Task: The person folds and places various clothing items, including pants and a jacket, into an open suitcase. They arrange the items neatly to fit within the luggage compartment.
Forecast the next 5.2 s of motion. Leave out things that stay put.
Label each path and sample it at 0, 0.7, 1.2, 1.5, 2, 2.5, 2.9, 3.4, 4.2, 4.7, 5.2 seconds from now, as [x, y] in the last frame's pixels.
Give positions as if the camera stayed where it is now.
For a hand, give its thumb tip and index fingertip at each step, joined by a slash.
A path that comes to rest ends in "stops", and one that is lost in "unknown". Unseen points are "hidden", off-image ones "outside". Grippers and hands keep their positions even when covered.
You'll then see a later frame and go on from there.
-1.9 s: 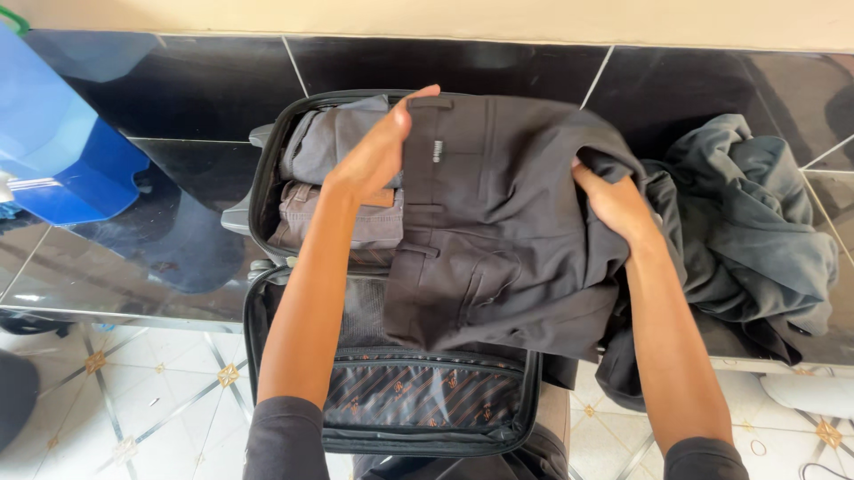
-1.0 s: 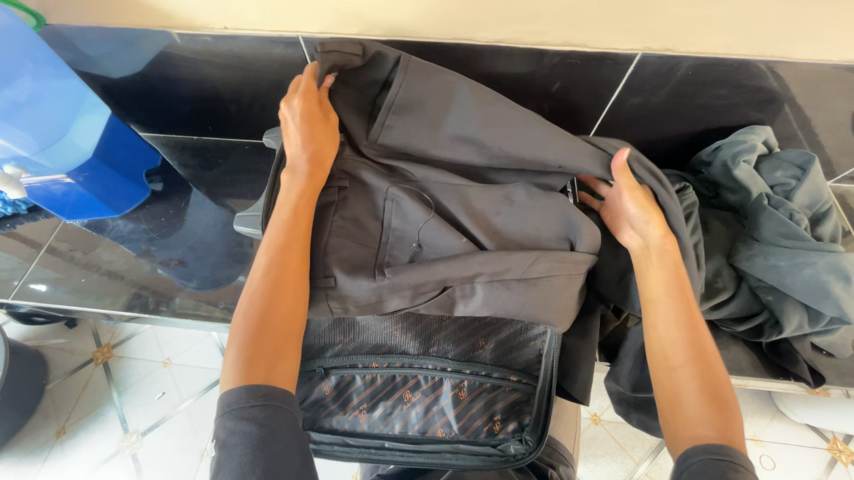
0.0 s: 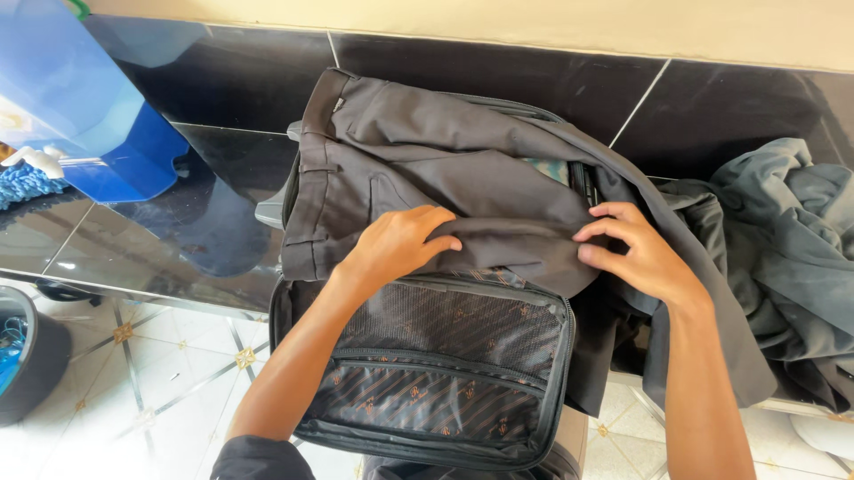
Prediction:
dark gray trousers: [474, 193] [473, 197] [476, 200] [470, 203] [472, 204] [465, 201] [465, 180] [469, 198] [460, 206] [466, 209] [466, 209]
gray-green jacket: [781, 253] [781, 253] [781, 253] [781, 253] [781, 253] [781, 253] [781, 253] [781, 253] [753, 252] [780, 244] [798, 258]
left hand: [460, 245]/[453, 218] [340, 200]/[355, 177] [387, 214]/[397, 213] [416, 132]/[408, 120] [383, 132]/[370, 119] [332, 119]/[312, 112] [244, 89]/[232, 96] [391, 122]/[381, 94] [458, 257]/[445, 228] [446, 232]/[435, 230] [609, 291]/[607, 238]
right hand: [583, 255]/[579, 241] [579, 302]/[583, 288] [629, 295]/[596, 277] [625, 233]/[662, 198] [670, 118]/[703, 100] [644, 202]/[642, 192] [829, 104]/[819, 95] [590, 181]/[592, 168] [681, 167]/[684, 184] [797, 156]/[797, 153] [630, 225]/[652, 211]

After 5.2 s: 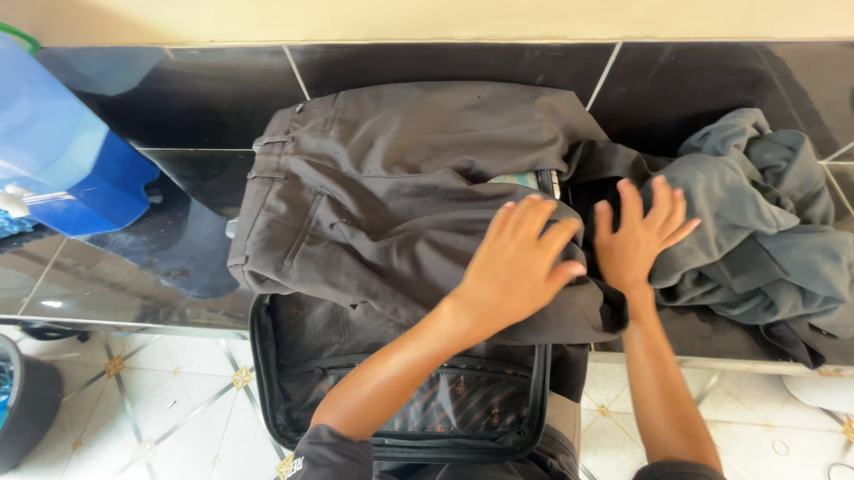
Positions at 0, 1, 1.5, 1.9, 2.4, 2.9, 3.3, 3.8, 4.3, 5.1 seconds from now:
dark gray trousers: [434, 203] [438, 199] [442, 197] [451, 202] [441, 199] [427, 201] [430, 203] [431, 206] [444, 203] [433, 206]
gray-green jacket: [747, 224] [766, 232] [767, 233] [773, 241] [769, 220] [797, 223] [782, 237] stops
left hand: [577, 273]/[571, 222] [582, 200]/[570, 183] [524, 130]/[526, 121] [391, 135]/[401, 132] [360, 132]/[369, 119] [368, 128]/[374, 121] [418, 94]/[422, 92] [457, 91]/[454, 90] [526, 197]/[529, 160] [318, 195]/[301, 182]
right hand: [601, 209]/[620, 193] [772, 272]/[777, 274] [626, 274]/[602, 255] [616, 278]/[599, 252] [695, 227]/[701, 216] [763, 216]/[815, 191] [559, 206]/[582, 164] [583, 161]/[579, 159] [656, 212]/[687, 188] [567, 189]/[565, 176]

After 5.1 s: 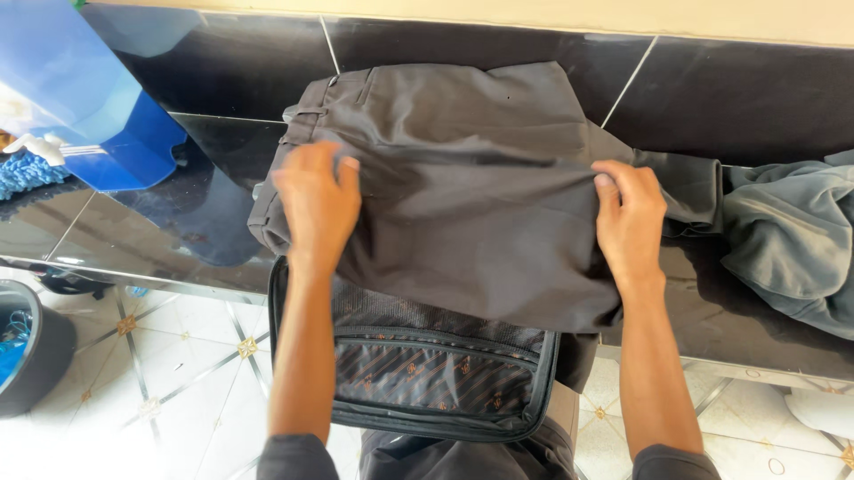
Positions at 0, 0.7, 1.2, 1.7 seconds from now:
dark gray trousers: [460, 187] [454, 178] [451, 178] [475, 142]
left hand: [350, 164]/[335, 151] [288, 171]/[274, 153] [314, 267]/[340, 229] [274, 173]/[291, 146]
right hand: [598, 179]/[598, 165] [586, 220]/[600, 177] [601, 293]/[592, 258] [720, 169]/[727, 175]

